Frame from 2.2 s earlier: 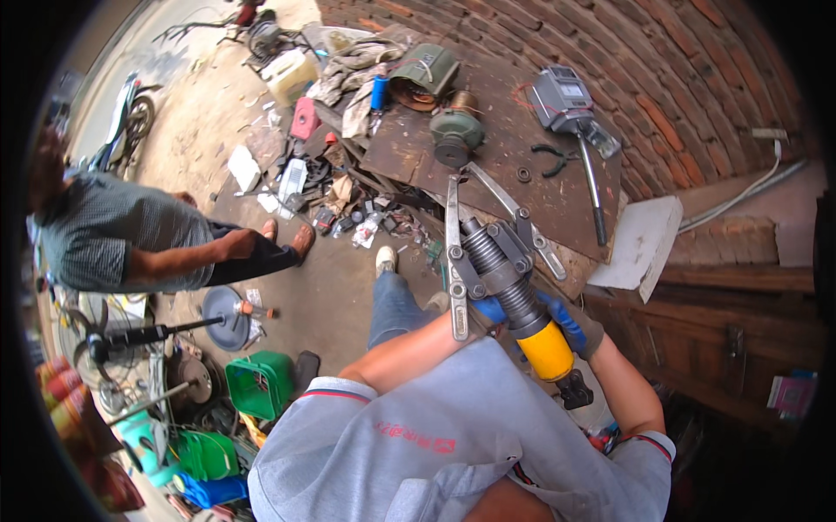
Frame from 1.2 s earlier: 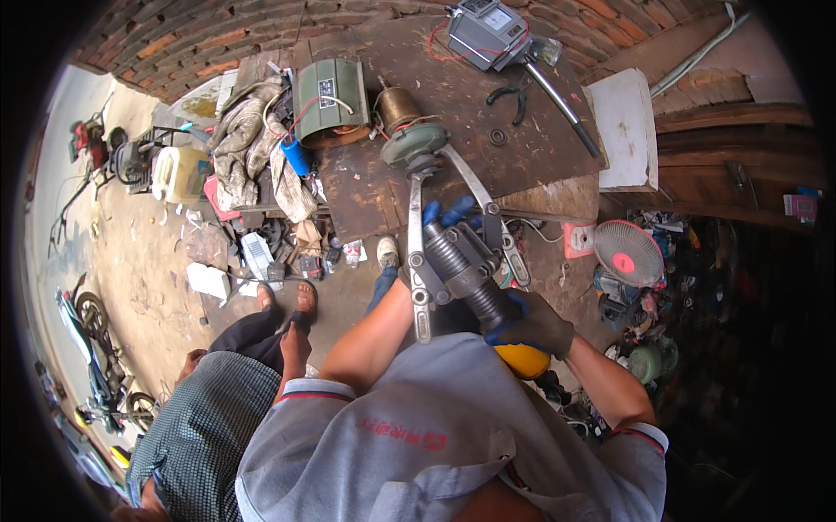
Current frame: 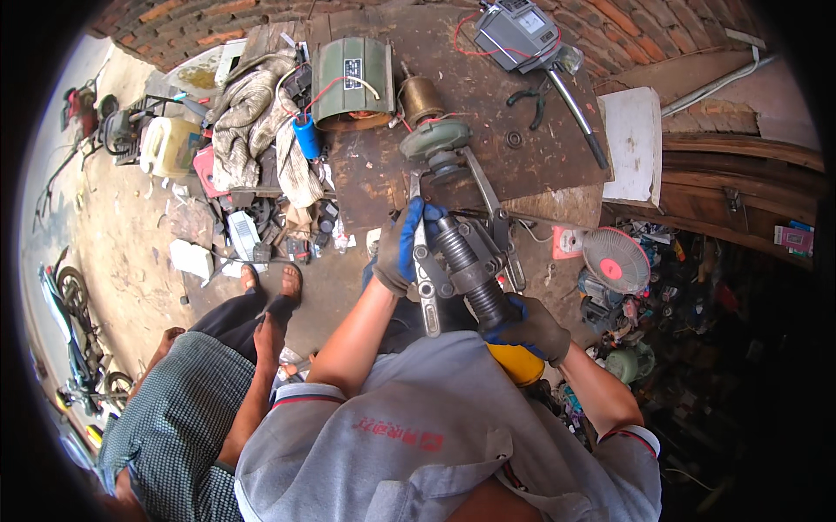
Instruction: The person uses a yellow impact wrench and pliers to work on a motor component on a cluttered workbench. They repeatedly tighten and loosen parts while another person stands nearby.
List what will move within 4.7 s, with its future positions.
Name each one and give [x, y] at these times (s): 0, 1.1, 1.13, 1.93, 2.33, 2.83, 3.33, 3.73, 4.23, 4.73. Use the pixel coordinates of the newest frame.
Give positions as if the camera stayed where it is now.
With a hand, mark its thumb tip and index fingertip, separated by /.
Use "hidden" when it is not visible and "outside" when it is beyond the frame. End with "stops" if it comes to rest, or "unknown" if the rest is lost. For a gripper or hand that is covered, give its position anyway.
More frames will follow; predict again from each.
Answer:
left hand: [415, 203]/[433, 214] [409, 177]/[431, 196] [407, 175]/[431, 193] [404, 172]/[460, 159] [404, 169]/[459, 156] [406, 170]/[463, 153] [404, 164]/[461, 149] [403, 168]/[461, 153] [422, 171]/[465, 160] [443, 195]/[462, 199]

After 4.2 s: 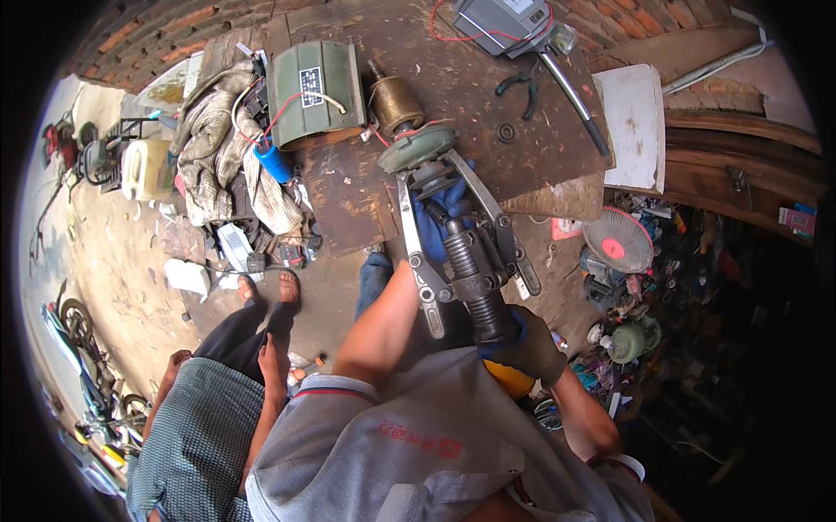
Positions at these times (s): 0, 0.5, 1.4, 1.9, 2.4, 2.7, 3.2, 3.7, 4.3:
yellow hydraulic gear puller with steel jaws: [479, 298] [483, 293] [498, 290] [506, 296] [518, 288] [517, 293] [503, 305] [509, 294] [593, 257]
left hand: [406, 178]/[452, 162] [431, 202]/[453, 206] [466, 200]/[480, 203] [469, 210]/[487, 209] [458, 192]/[473, 197] [467, 196]/[475, 212] [462, 216]/[470, 227] [466, 208]/[475, 209] [549, 221]/[559, 195]
right hand: [480, 353]/[491, 317] [485, 350]/[490, 320] [505, 348]/[504, 326] [512, 354]/[509, 329] [528, 351]/[528, 326] [566, 347]/[519, 328] [551, 355]/[514, 339] [540, 351]/[510, 326] [623, 302]/[596, 269]

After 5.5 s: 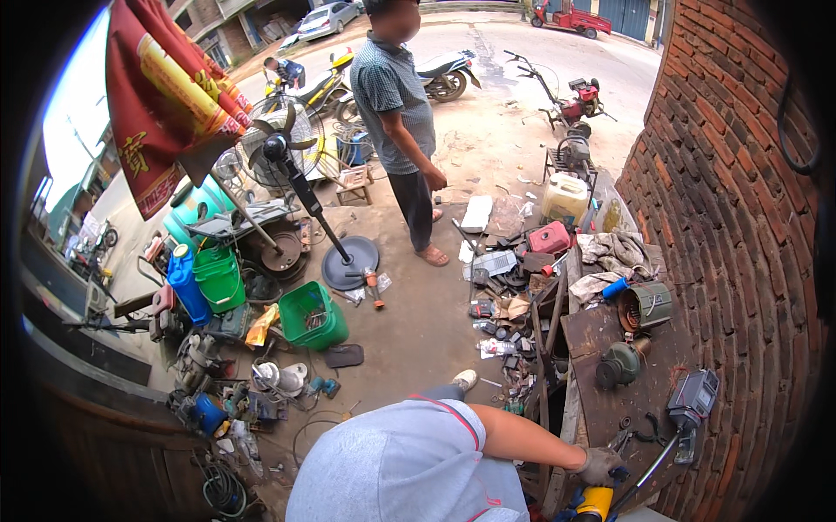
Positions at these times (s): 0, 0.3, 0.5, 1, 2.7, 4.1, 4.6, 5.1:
right hand: [602, 467]/[603, 462] [604, 459]/[606, 455] [605, 456]/[608, 453] [609, 457]/[613, 455] [601, 490]/[606, 496] [599, 495]/[598, 485] [596, 507]/[601, 495] [599, 505]/[608, 492]

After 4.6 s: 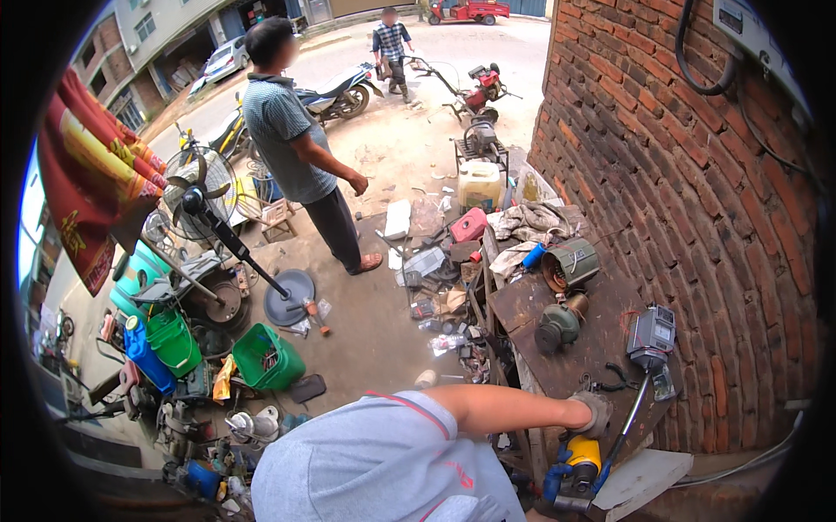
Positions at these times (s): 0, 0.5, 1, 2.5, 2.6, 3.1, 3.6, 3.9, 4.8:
yellow hydraulic gear puller with steel jaws: [585, 438] [583, 435] [584, 428] [588, 417] stops
left hand: [601, 433]/[595, 422] [595, 431]/[597, 420] [595, 435]/[597, 423] [602, 414]/[593, 399] [602, 414]/[594, 400] [606, 414]/[606, 404] [602, 417]/[593, 399] [604, 417]/[602, 404] [607, 416]/[595, 403]
right hand: [586, 465]/[589, 453] [587, 463]/[593, 448] [587, 460]/[597, 444] [605, 442]/[598, 421] [607, 444]/[599, 423] [617, 444]/[587, 422] [615, 445]/[585, 419] stops

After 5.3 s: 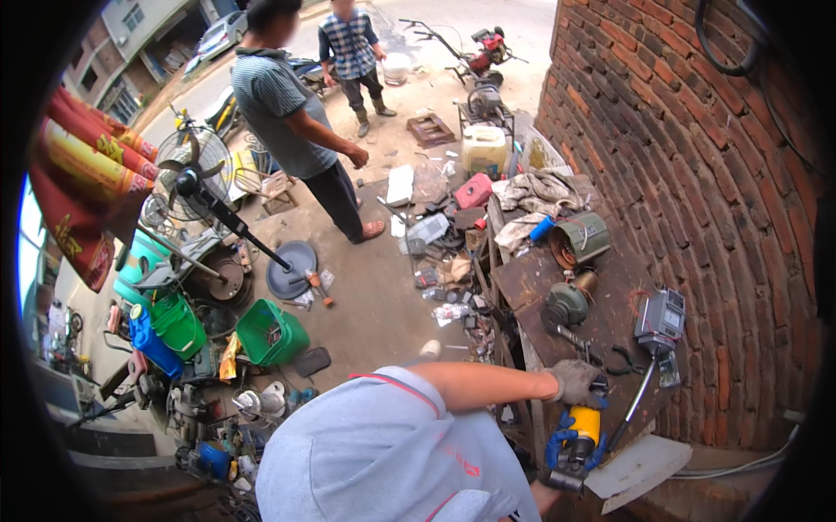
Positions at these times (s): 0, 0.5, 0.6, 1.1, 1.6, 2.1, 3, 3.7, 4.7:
yellow hydraulic gear puller with steel jaws: [588, 405] [586, 395] [585, 397] [582, 409] [578, 412] [569, 413] [534, 438] [518, 419] [492, 442]
left hand: [597, 402]/[596, 381] [567, 368]/[563, 366] [572, 377]/[565, 383] [592, 387]/[587, 406] [589, 395]/[590, 410] [557, 425]/[557, 418] [540, 396]/[555, 399] [516, 364]/[517, 373] [496, 372]/[502, 384]
right hand: [601, 433]/[590, 414] [602, 435]/[579, 415] [603, 439]/[582, 419] [600, 453]/[581, 434] [602, 450]/[583, 433] [588, 398]/[565, 397] [517, 460]/[525, 433] [497, 440]/[509, 425] [478, 456]/[494, 442]

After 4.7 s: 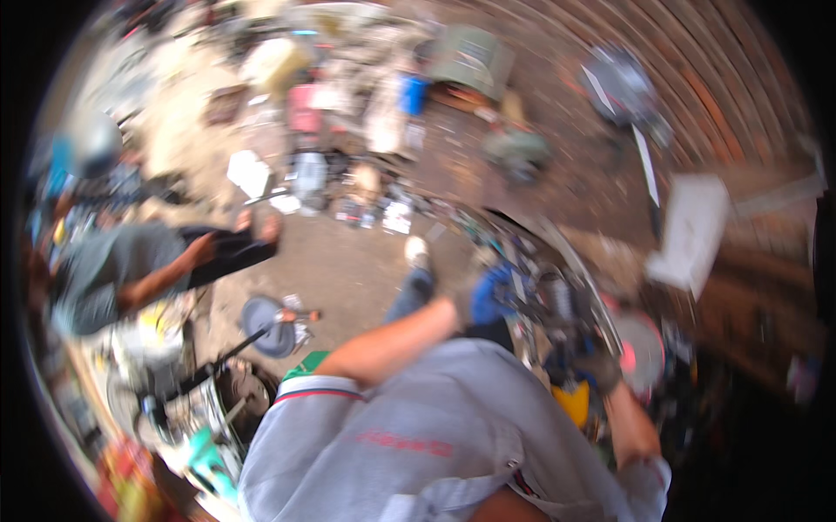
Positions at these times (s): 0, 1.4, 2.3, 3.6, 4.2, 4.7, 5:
yellow hydraulic gear puller with steel jaws: [562, 333] [613, 247] [587, 235] [614, 260] [636, 225] [637, 199] [658, 177]
left hand: [503, 265]/[519, 270] [561, 211]/[561, 216] [533, 207]/[538, 215] [589, 221]/[586, 223] [576, 174]/[587, 172] [595, 126]/[598, 123] [625, 90]/[635, 87]
right hand: [564, 359]/[562, 327] [573, 240]/[553, 241] [563, 220]/[544, 229] [631, 254]/[606, 267] [639, 241]/[629, 237] [632, 219]/[629, 183] [638, 207]/[657, 182]

